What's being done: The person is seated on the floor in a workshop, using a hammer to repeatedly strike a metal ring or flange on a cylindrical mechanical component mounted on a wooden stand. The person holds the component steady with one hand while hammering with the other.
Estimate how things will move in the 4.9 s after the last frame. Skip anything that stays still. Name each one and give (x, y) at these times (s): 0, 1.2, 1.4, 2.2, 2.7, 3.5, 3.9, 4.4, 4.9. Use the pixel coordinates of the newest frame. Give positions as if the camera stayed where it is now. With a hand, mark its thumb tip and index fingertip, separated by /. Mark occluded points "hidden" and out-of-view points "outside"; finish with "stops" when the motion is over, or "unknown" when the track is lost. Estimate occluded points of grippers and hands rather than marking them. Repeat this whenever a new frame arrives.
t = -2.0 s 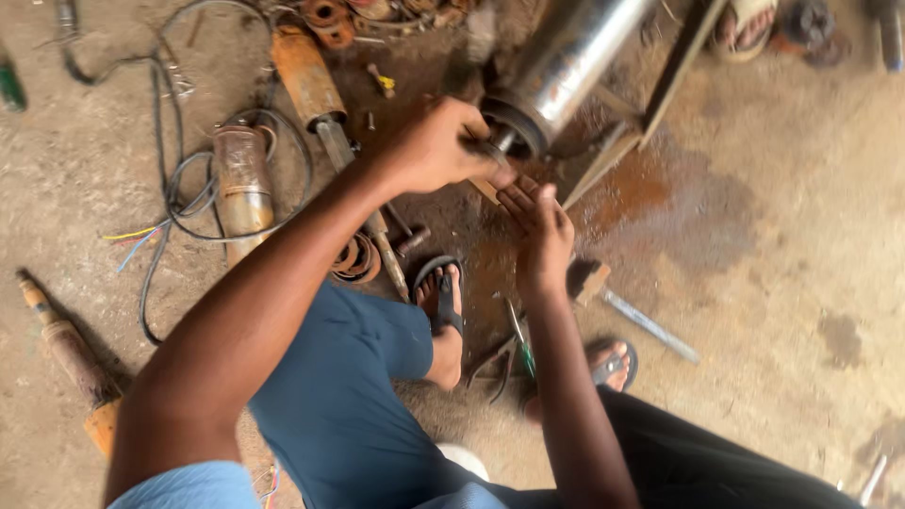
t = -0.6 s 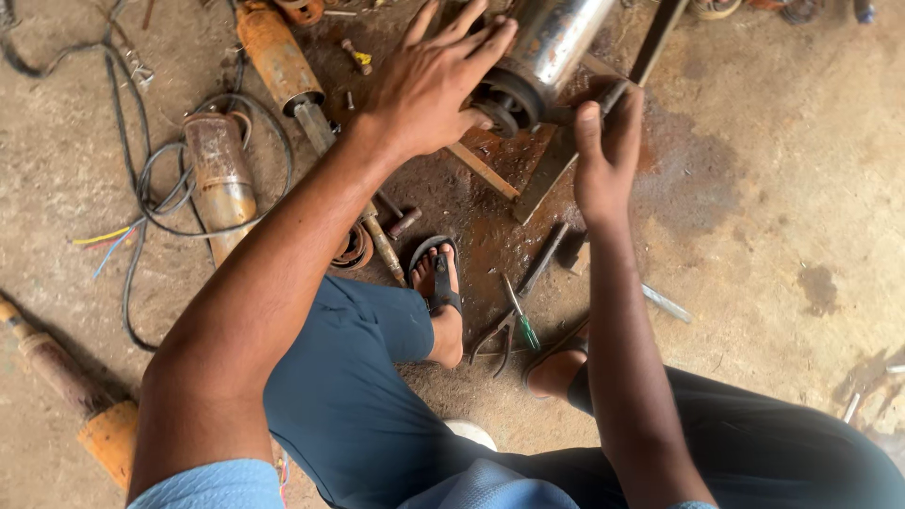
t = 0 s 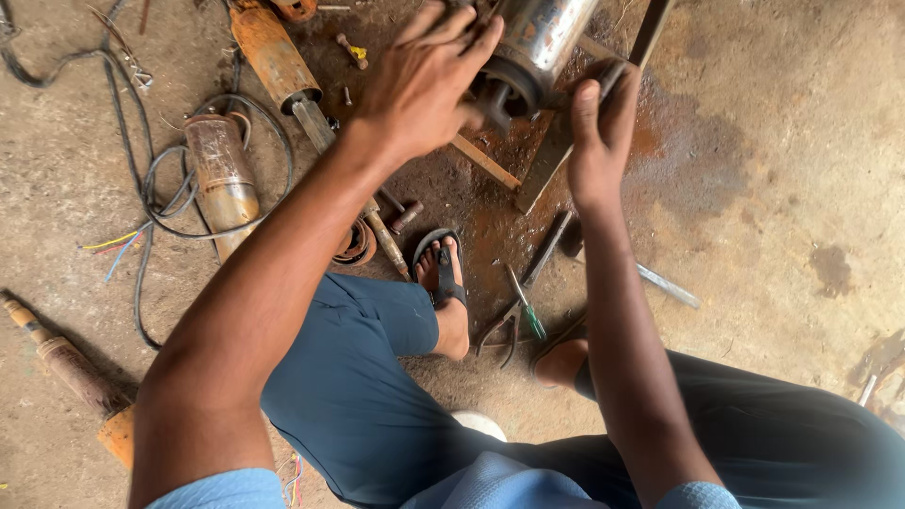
sledge hammer with steel handle: (639, 270) (639, 270) (639, 270) (639, 270) (639, 270) (621, 184) (667, 136) (629, 134) (630, 130)
left hand: (465, 110)/(487, 22) (479, 112)/(493, 26) (439, 115)/(479, 30) (461, 142)/(473, 33) (506, 119)/(475, 113) (497, 95)/(501, 129) (485, 93)/(486, 124) (482, 100)/(489, 126) (483, 102)/(489, 128)
right hand: (586, 90)/(587, 85) (587, 92)/(587, 88) (584, 93)/(583, 86) (578, 97)/(578, 88) (621, 154)/(618, 152) (582, 219)/(583, 220) (560, 171)/(553, 176) (539, 166)/(534, 166) (551, 160)/(545, 162)

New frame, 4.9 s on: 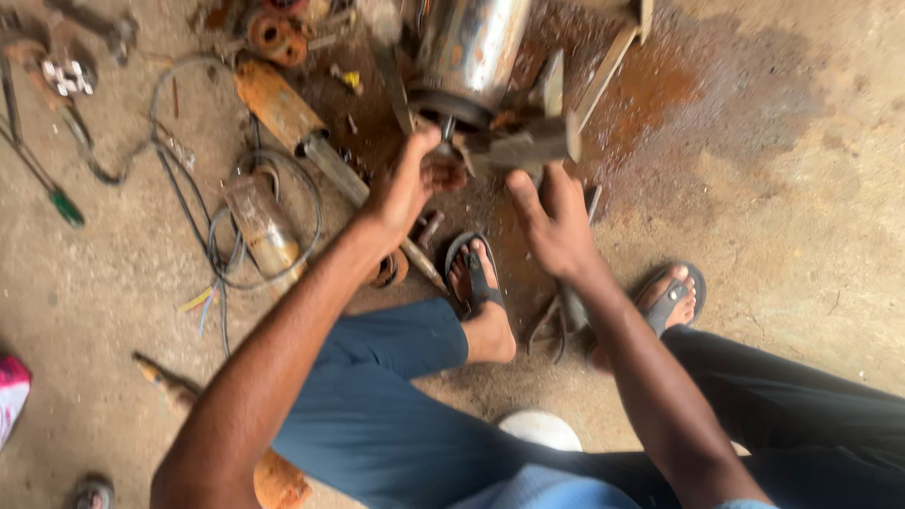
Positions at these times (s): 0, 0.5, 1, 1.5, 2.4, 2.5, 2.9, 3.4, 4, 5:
sledge hammer with steel handle: (532, 161) (627, 164) (663, 234) (635, 218) (647, 215) stops
small red-headed hammer: (428, 226) (428, 226) (401, 209) (435, 199) (491, 133) (523, 121) (468, 125) (476, 119) (570, 146) (519, 161)
rotor shaft with disc and end flange: (448, 130) (454, 129) (454, 129) (454, 129) (435, 123) (435, 124) (429, 116) (435, 115) (447, 120) (465, 128)
left hand: (434, 130)/(455, 148) (398, 121)/(443, 166) (450, 239)/(427, 217) (444, 212)/(432, 199) (415, 125)/(434, 137) (413, 130)/(434, 141) (410, 132)/(432, 141) (411, 131)/(434, 136) (425, 128)/(444, 142) (441, 136)/(459, 144)
right hand: (515, 170)/(521, 165) (620, 167)/(610, 178) (681, 192)/(668, 206) (641, 187)/(638, 199) (523, 186)/(528, 202) (529, 181)/(528, 193) (515, 186)/(521, 200) (520, 181)/(526, 197) (551, 205)/(537, 223) (522, 219)/(515, 240)

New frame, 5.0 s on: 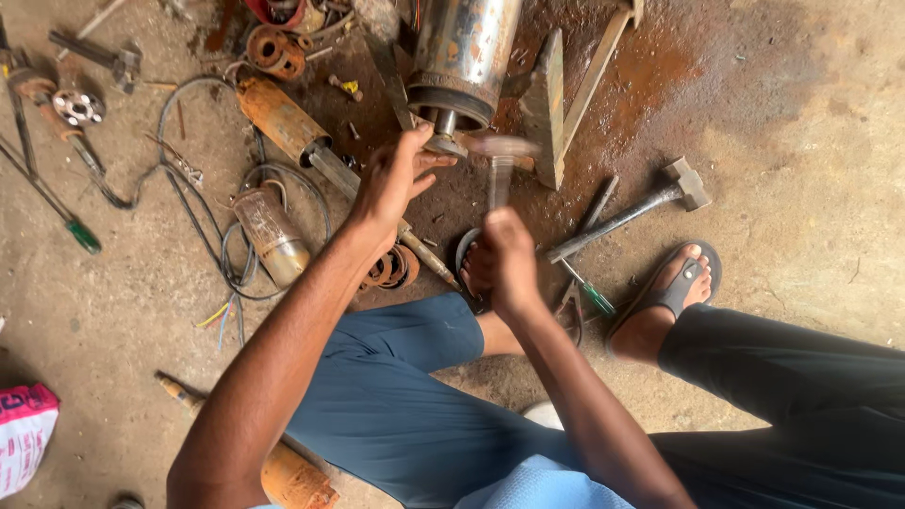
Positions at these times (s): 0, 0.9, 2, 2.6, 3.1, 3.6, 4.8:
small red-headed hammer: (502, 154) (488, 130) (399, 96) (459, 37) (499, 52) (472, 78) (522, 68)
rotor shaft with disc and end flange: (445, 124) (446, 121) (462, 113) (465, 116) (461, 111) (461, 112) (456, 99)
left hand: (420, 133)/(441, 141) (410, 131)/(438, 142) (410, 128)/(450, 124) (410, 129)/(445, 120) (410, 131)/(447, 124) (408, 132)/(455, 130) (409, 141)/(448, 132)
right hand: (509, 212)/(503, 233) (532, 201)/(537, 208) (452, 106)/(478, 110) (467, 100)/(495, 110) (501, 150)/(513, 154) (506, 163)/(523, 178) (524, 160)/(525, 162)

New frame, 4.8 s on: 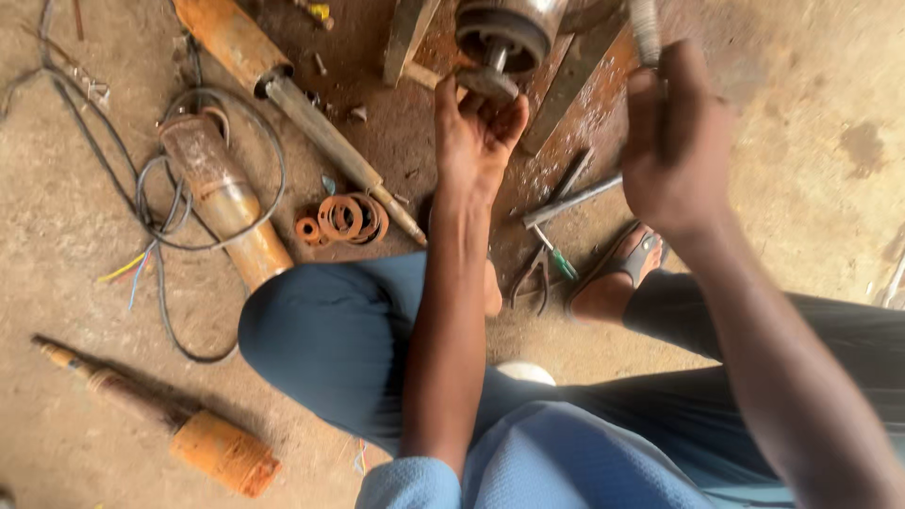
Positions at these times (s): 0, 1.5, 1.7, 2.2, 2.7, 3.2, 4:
small red-headed hammer: (643, 25) (622, 21) (582, 64) (583, 114) (576, 92) (604, 27) outside
rotor shaft with disc and end flange: (496, 61) (483, 91) (485, 98) (507, 47) (496, 42) (498, 45) (522, 51)
left hand: (450, 94)/(489, 93) (439, 105)/(492, 109) (441, 100)/(500, 104) (503, 52)/(472, 65) (484, 39)/(464, 45) (450, 41)/(462, 40) (448, 72)/(493, 60)
right hand: (623, 118)/(616, 122) (609, 135)/(620, 150) (609, 157)/(613, 169) (590, 185)/(587, 201) (557, 157)/(541, 174) (605, 154)/(637, 90) (646, 45)/outside

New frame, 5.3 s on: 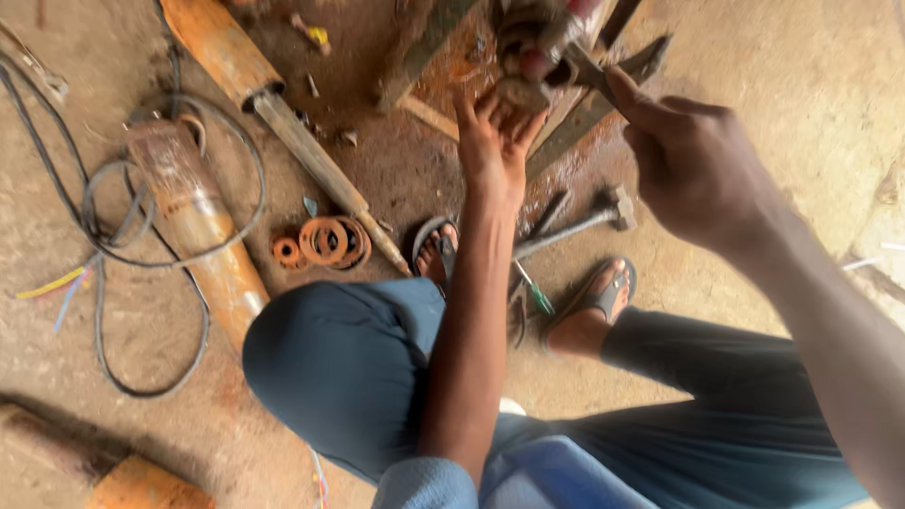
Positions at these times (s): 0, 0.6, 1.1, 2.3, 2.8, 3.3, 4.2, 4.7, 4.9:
small red-headed hammer: (566, 42) (616, 37) (582, 139) (618, 141) (627, 156) (608, 138) (564, 137) (565, 142) (605, 141)
rotor shaft with disc and end flange: (527, 73) (532, 84) (534, 75) (517, 91) (504, 108) (515, 103) (506, 102) stops
left hand: (450, 98)/(500, 86) (468, 86)/(490, 82) (541, 84)/(509, 79) (505, 98)/(488, 97) (507, 100)/(485, 95) (508, 96)/(480, 89) (496, 112)/(469, 108) (499, 116)/(473, 111) (494, 119)/(471, 115)
right hand: (655, 105)/(627, 94) (673, 142)/(673, 93) (579, 210)/(566, 210) (592, 197)/(585, 194) (618, 193)/(616, 187) (591, 191)/(589, 187) (578, 204)/(578, 205) (580, 209)/(582, 195) (603, 197)/(597, 193)

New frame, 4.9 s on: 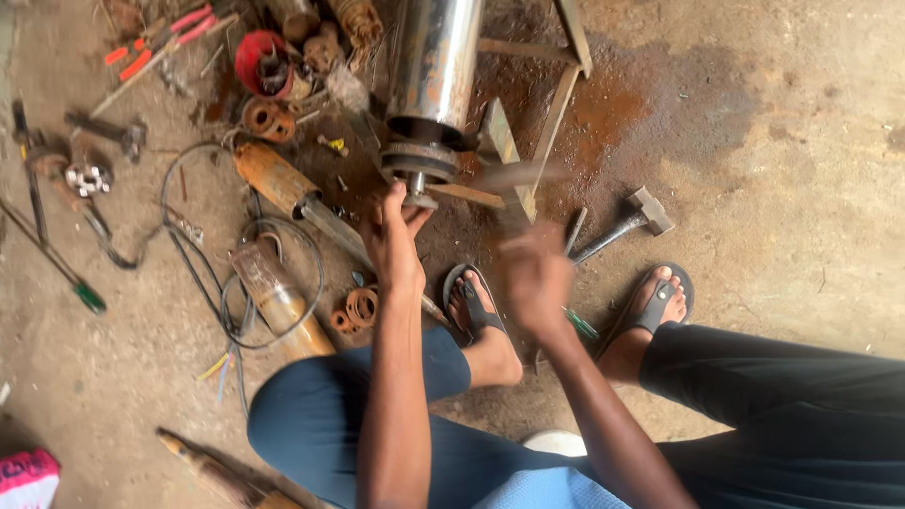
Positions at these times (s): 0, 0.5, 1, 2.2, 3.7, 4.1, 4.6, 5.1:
small red-headed hammer: (516, 184) (540, 181) (553, 176) (531, 196) (410, 179) (418, 173) (508, 184) (489, 198)
rotor shaft with disc and end flange: (417, 178) (422, 178) (419, 180) (426, 177) (434, 180) (441, 184) (447, 183) (442, 171)
left hand: (399, 196)/(395, 190) (400, 200)/(395, 203) (400, 196)/(397, 195) (405, 188)/(405, 183) (398, 213)/(429, 195) (400, 214)/(425, 195) (408, 198)/(441, 192) (433, 183)/(426, 193)
right hand: (524, 238)/(523, 233) (516, 249)/(514, 238) (511, 247)/(509, 241) (532, 233)/(524, 227) (483, 207)/(481, 193) (474, 216)/(479, 195) (539, 249)/(528, 268) (488, 256)/(481, 268)

